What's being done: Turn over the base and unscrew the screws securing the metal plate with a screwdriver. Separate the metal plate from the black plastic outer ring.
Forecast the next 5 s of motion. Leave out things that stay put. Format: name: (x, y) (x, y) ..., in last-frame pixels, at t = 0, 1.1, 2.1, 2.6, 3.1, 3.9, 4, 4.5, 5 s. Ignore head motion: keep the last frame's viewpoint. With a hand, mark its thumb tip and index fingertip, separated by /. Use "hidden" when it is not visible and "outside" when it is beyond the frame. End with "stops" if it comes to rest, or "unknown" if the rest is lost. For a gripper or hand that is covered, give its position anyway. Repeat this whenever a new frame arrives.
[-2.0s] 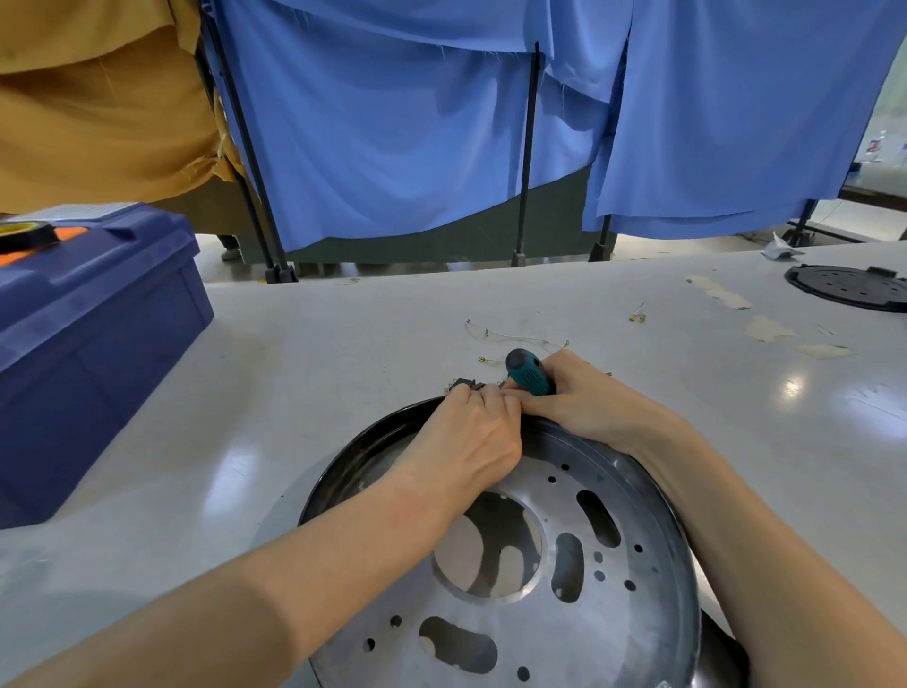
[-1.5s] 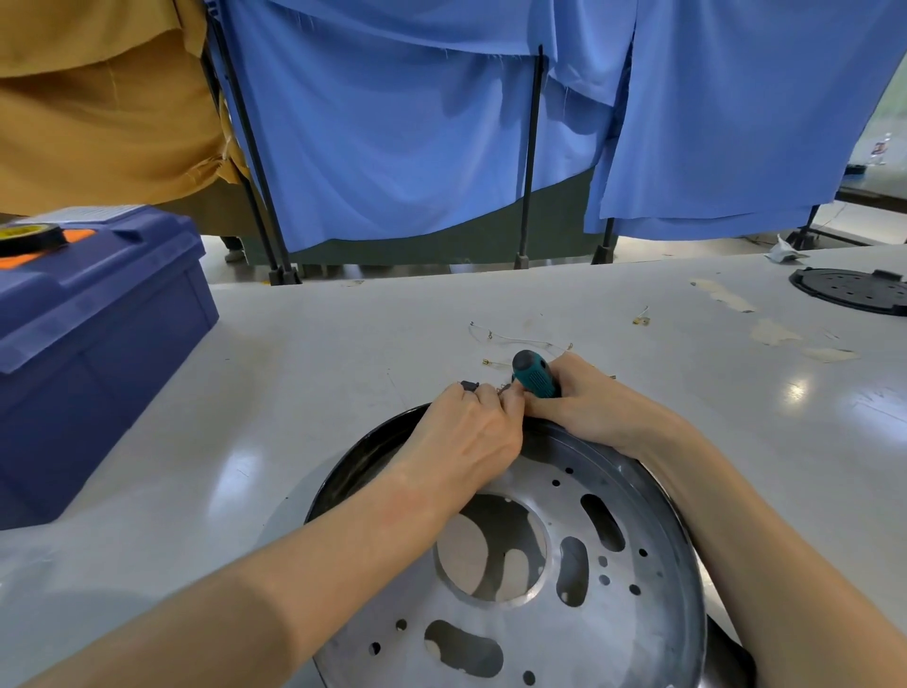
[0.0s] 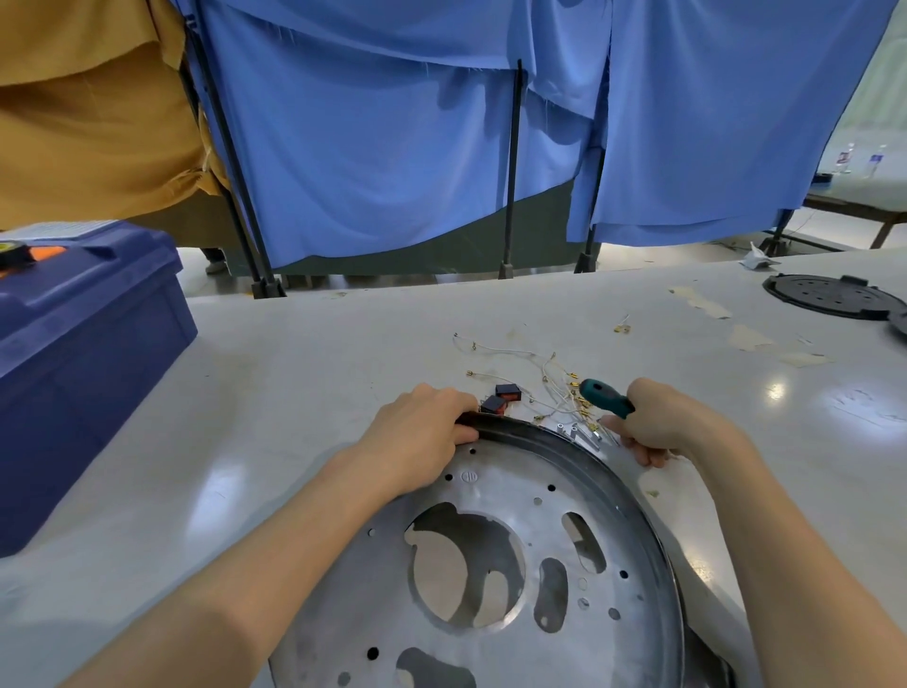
round perforated metal plate: (471, 575) (465, 542) (352, 414) (282, 419) (273, 424) (286, 427) (285, 428) (272, 430) (272, 430)
black plastic outer ring: (482, 584) (487, 583) (523, 591) (529, 588) (528, 584) (527, 590) (528, 590) (552, 520) (599, 358)
teal-handled screwdriver: (615, 403) (562, 386) (560, 369) (524, 420) (532, 431) (532, 431) (531, 432) (569, 389) (572, 389)
left hand: (475, 420)/(467, 425) (447, 380)/(452, 390) (242, 392)/(238, 393) (178, 463)/(153, 452) (171, 458)/(153, 447) (182, 450)/(174, 433) (184, 447)/(172, 432) (339, 391)/(350, 387) (506, 449)/(494, 417)
right hand: (608, 416)/(628, 428) (536, 406)/(566, 418) (509, 394)/(546, 406) (492, 459)/(508, 436) (499, 460)/(525, 454) (501, 462)/(552, 457) (501, 461)/(540, 466) (530, 422)/(566, 430) (533, 423)/(549, 440)

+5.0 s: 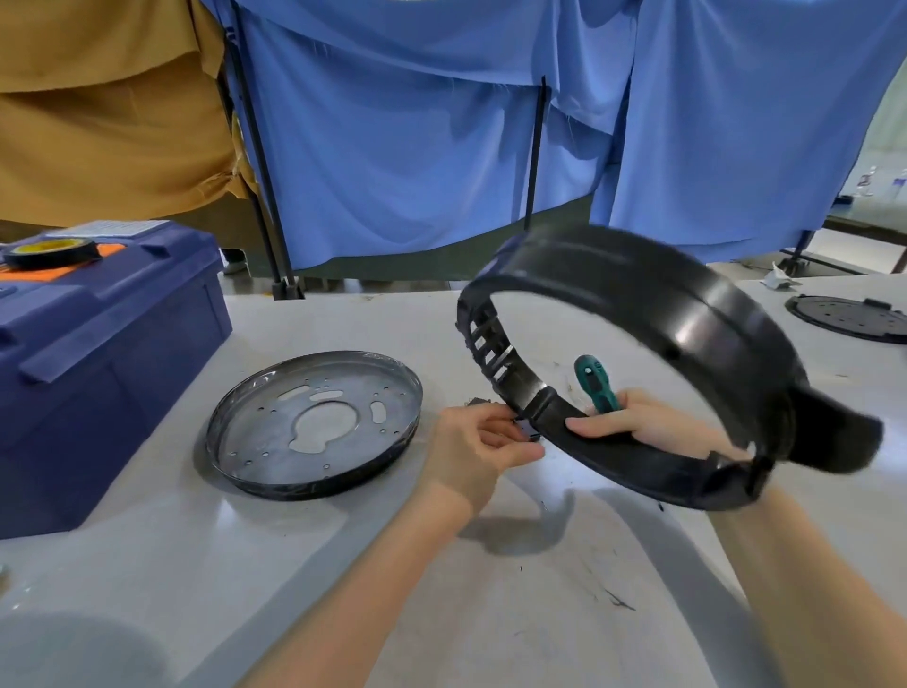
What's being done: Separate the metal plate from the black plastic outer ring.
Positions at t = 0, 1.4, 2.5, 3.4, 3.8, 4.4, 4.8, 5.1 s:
black plastic outer ring: (631, 369) (464, 441) (439, 546) (443, 547) (447, 548) (444, 544) stops
teal-handled screwdriver: (604, 397) (555, 407) (609, 358) (567, 369) (558, 383) (588, 367) (593, 381) (540, 417)
left hand: (539, 452)/(528, 422) (481, 434)/(489, 434) (481, 445)/(499, 455) (484, 446)/(501, 453) (485, 446)/(499, 454) (486, 449)/(502, 457) (489, 450)/(503, 452) (485, 459)/(488, 460)
right hand: (564, 429)/(581, 446) (526, 442)/(541, 443) (585, 334)/(568, 382) (520, 358)/(542, 374) (539, 360)/(551, 405) (574, 337)/(575, 375) (545, 375)/(565, 412) (487, 460)/(501, 445)

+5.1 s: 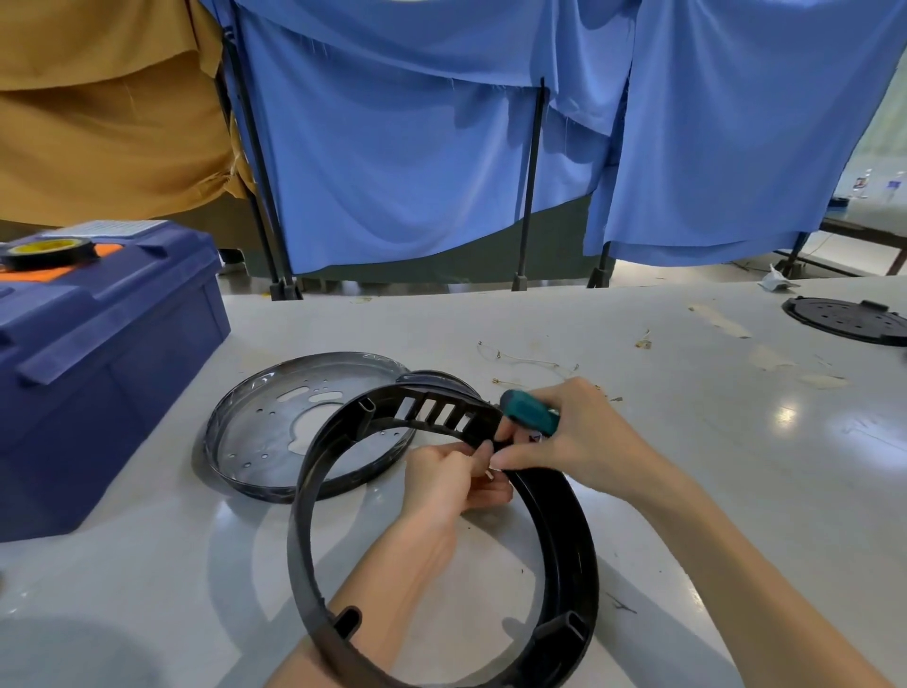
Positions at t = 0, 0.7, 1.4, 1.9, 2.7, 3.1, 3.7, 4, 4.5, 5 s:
black plastic outer ring: (444, 543) (434, 543) (437, 546) (530, 545) (522, 570) (506, 571) (503, 554) stops
teal-handled screwdriver: (541, 418) (534, 405) (610, 396) (588, 409) (601, 397) (693, 367) (656, 419) (651, 427) (659, 435) (652, 429)
left hand: (486, 460)/(489, 462) (473, 450)/(489, 465) (479, 446)/(500, 473) (453, 446)/(476, 453) (422, 448)/(384, 452) (380, 477)/(358, 435) (397, 454)/(410, 443) (396, 453)/(409, 443) (400, 457)/(408, 446) (381, 416)/(382, 445)
right hand: (489, 462)/(502, 447) (503, 421)/(519, 420) (559, 392)/(582, 425) (553, 434)/(593, 441) (548, 404)/(584, 431) (699, 315)/(678, 353) (632, 433)/(631, 412) (649, 432)/(643, 402) (660, 435)/(675, 432) (670, 422)/(673, 426)

